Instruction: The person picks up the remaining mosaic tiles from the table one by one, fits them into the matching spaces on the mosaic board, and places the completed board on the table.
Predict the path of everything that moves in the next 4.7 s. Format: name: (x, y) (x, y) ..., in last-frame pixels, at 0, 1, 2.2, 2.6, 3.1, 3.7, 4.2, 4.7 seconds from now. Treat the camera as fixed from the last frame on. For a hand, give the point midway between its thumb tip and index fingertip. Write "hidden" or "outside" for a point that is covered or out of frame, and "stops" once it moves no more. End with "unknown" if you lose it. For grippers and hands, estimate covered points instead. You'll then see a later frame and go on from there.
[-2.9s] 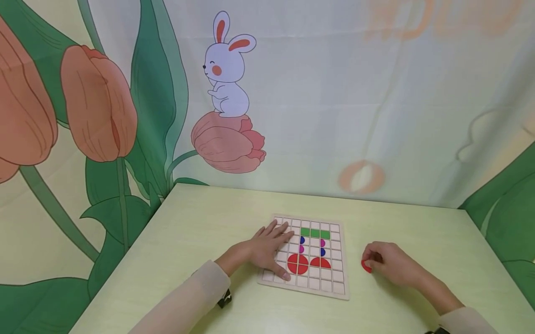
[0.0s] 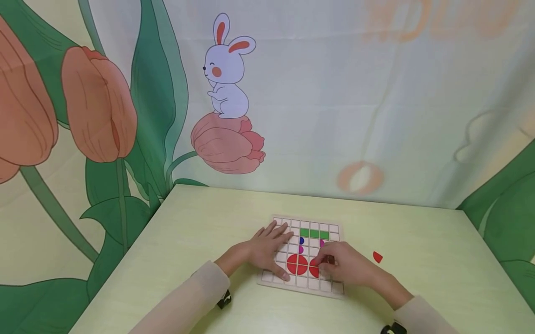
red quarter-circle tile: (377, 257) (377, 257) (378, 258) (372, 259) (369, 259) (371, 261) (359, 255) (345, 257)
right hand: (314, 258) (363, 243) (366, 244) (361, 245) (358, 252) (362, 254) (351, 250) (339, 249)

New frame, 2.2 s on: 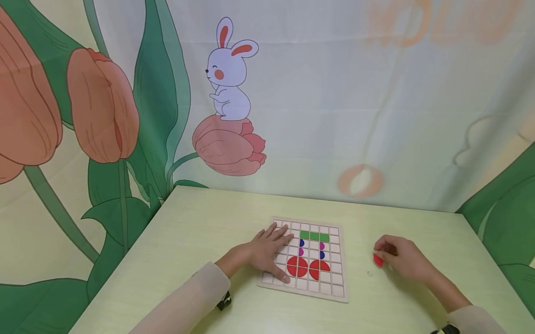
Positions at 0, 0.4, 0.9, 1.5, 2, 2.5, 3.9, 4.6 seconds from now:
red quarter-circle tile: (378, 261) (372, 261) (369, 262) (371, 263) (359, 258) (345, 259) (324, 276) (324, 276)
right hand: (366, 247) (361, 248) (358, 254) (362, 257) (351, 253) (339, 252) (319, 265) (319, 266)

